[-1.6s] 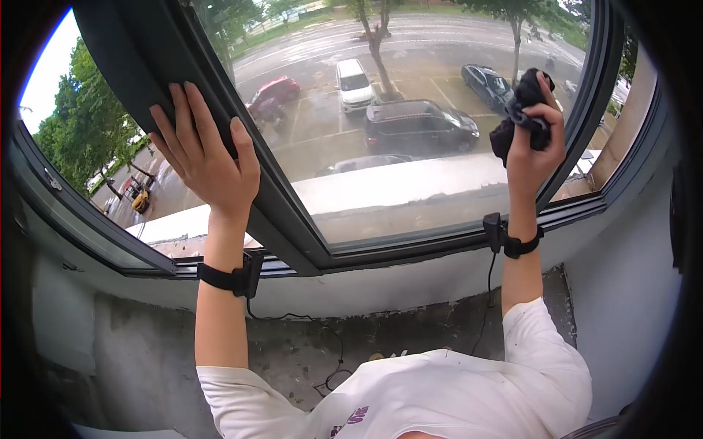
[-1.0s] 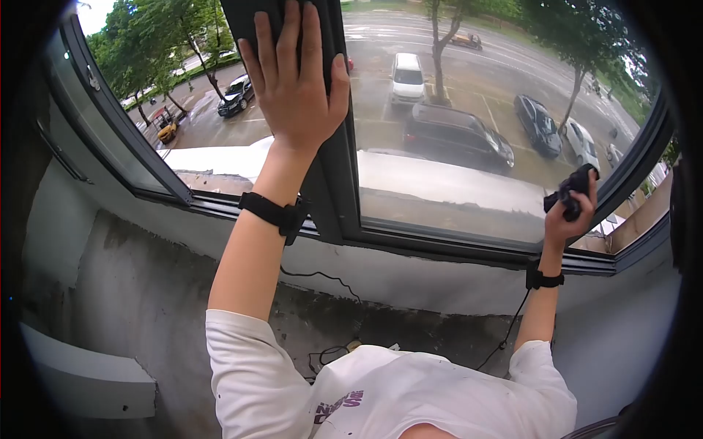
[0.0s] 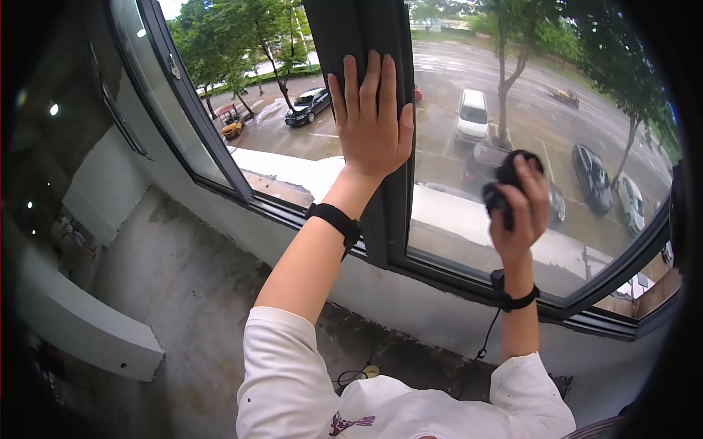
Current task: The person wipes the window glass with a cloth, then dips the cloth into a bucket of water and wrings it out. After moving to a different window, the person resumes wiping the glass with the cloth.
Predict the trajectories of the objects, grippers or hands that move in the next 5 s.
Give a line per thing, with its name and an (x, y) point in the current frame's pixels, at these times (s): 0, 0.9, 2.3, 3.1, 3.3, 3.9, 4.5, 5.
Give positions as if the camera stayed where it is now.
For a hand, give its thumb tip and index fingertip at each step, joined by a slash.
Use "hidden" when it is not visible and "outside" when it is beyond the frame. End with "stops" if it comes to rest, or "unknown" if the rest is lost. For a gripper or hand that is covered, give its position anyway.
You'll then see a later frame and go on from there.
dark cloth: (511, 184) (445, 221) (543, 257) (608, 243) (611, 219) (597, 179) (611, 218) (532, 259)
right hand: (505, 194)/(503, 187) (439, 229)/(435, 230) (536, 263)/(539, 263) (605, 241)/(612, 241) (618, 213)/(626, 211) (589, 178)/(597, 168) (600, 217)/(604, 217) (530, 266)/(529, 267)

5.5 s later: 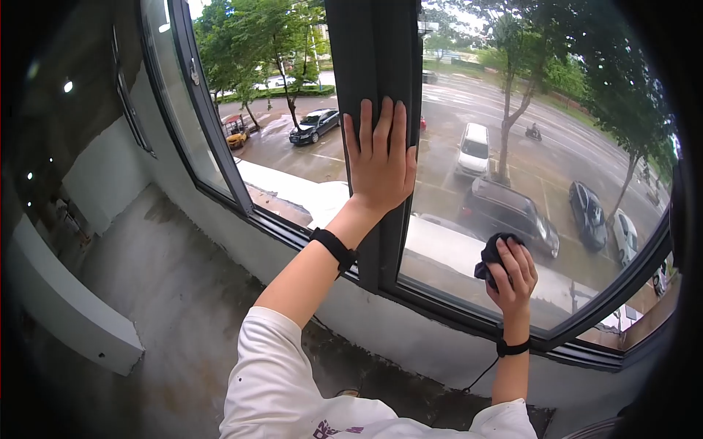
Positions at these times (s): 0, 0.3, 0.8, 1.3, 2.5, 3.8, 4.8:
dark cloth: (497, 256) (610, 266) (546, 286) (526, 279) (502, 264) (489, 224) (601, 22)
right hand: (496, 264)/(493, 264) (611, 261)/(616, 259) (542, 288)/(544, 293) (524, 285)/(523, 284) (502, 273)/(499, 266) (485, 247)/(490, 244) (600, 37)/(600, 18)

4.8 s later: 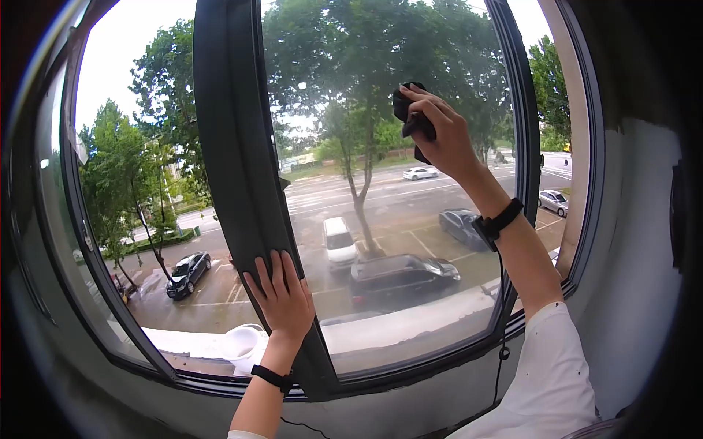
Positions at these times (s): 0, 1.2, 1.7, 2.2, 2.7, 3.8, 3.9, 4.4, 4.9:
dark cloth: (413, 113) (427, 185) (367, 194) (463, 121) (347, 400) (238, 332) (235, 332) (257, 356) (244, 350)
left hand: (298, 283)/(282, 255) (297, 281)/(281, 254) (295, 281)/(281, 253) (300, 277)/(284, 254) (249, 437)/(250, 423) (234, 352)/(221, 328) (232, 352)/(222, 327) (232, 356)/(231, 333) (232, 354)/(230, 331)
right hand: (413, 125)/(412, 111) (434, 200)/(435, 194) (375, 216)/(371, 207) (455, 113)/(450, 86) (348, 383)/(340, 380) (242, 321)/(240, 319) (235, 324)/(237, 322) (254, 369)/(249, 356) (245, 344)/(254, 343)

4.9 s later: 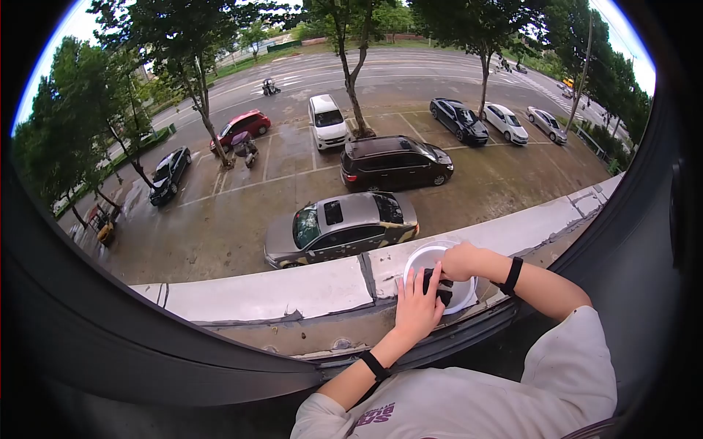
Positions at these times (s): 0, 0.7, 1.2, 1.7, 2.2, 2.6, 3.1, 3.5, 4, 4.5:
dark cloth: (435, 285) (439, 296) (468, 231) (455, 266) (456, 261) (447, 258) (441, 261) (440, 268) (434, 266) (447, 267)
left hand: (436, 300)/(436, 266) (436, 300)/(431, 261) (468, 279)/(461, 255) (446, 256)/(455, 237) (471, 252)/(481, 228) (437, 257)/(426, 252) (416, 258)/(420, 253) (428, 242)/(432, 247) (432, 249)/(419, 242) (451, 252)/(443, 234)
right hand: (442, 277)/(445, 270) (434, 285)/(422, 283) (501, 203)/(487, 206) (479, 276)/(469, 248) (437, 282)/(433, 258) (455, 254)/(452, 238) (465, 259)/(456, 240) (440, 292)/(460, 243) (429, 283)/(440, 240) (439, 285)/(438, 280)

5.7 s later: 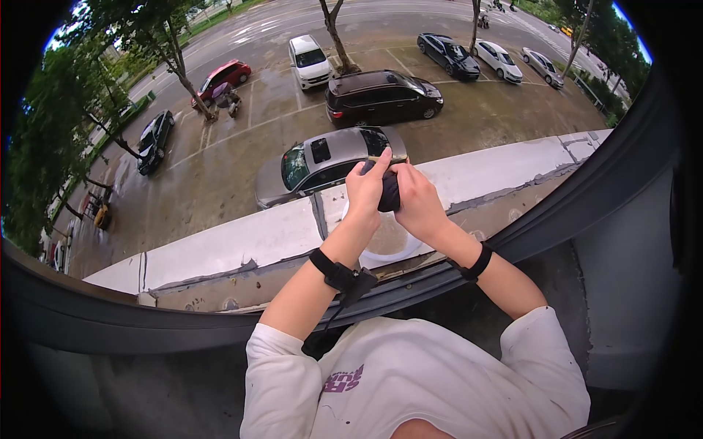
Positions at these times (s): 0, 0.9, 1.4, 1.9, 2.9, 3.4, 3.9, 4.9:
dark cloth: (386, 188) (390, 214) (385, 218) (388, 222) outside outside hidden hidden
small white plastic bucket: (384, 228) (384, 228) (384, 228) (385, 229) (473, 414) outside outside hidden
left hand: (389, 149)/(386, 165) (392, 199)/(372, 191) (349, 233)/(325, 211) (367, 255)/(359, 234) (446, 420)/(462, 400) outside outside unknown
right hand: (395, 195)/(390, 173) (397, 244)/(394, 230) (407, 233)/(398, 209) (400, 242)/(399, 208) outside outside unknown

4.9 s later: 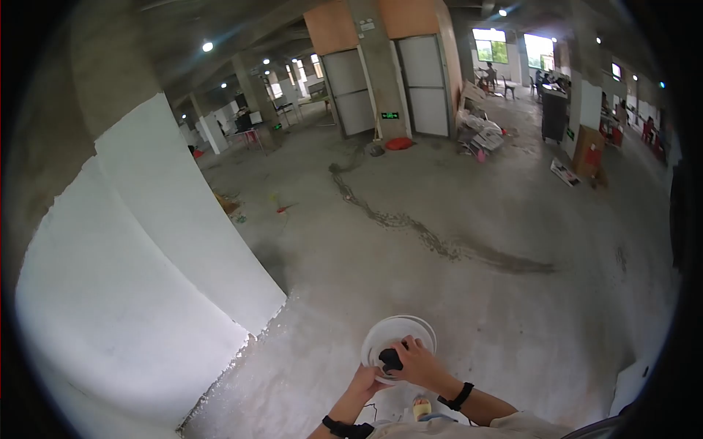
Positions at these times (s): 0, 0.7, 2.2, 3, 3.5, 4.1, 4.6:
dark cloth: (392, 358) (322, 273) (255, 175) (218, 180) (192, 186) (169, 219) (144, 235)
small white plastic bucket: (398, 349) (321, 250) (253, 167) (218, 177) (191, 184) (163, 207) (140, 228)
left hand: (384, 374)/(386, 353) (320, 275)/(313, 269) (256, 179)/(256, 180) (222, 186)/(219, 189) (195, 191)/(193, 194) (170, 213)/(166, 219) (147, 233)/(144, 240)
right hand: (390, 372)/(393, 346) (323, 280)/(319, 264) (257, 177)/(257, 172) (219, 180)/(218, 178) (193, 185)/(191, 184) (171, 217)/(167, 220) (144, 235)/(141, 237)

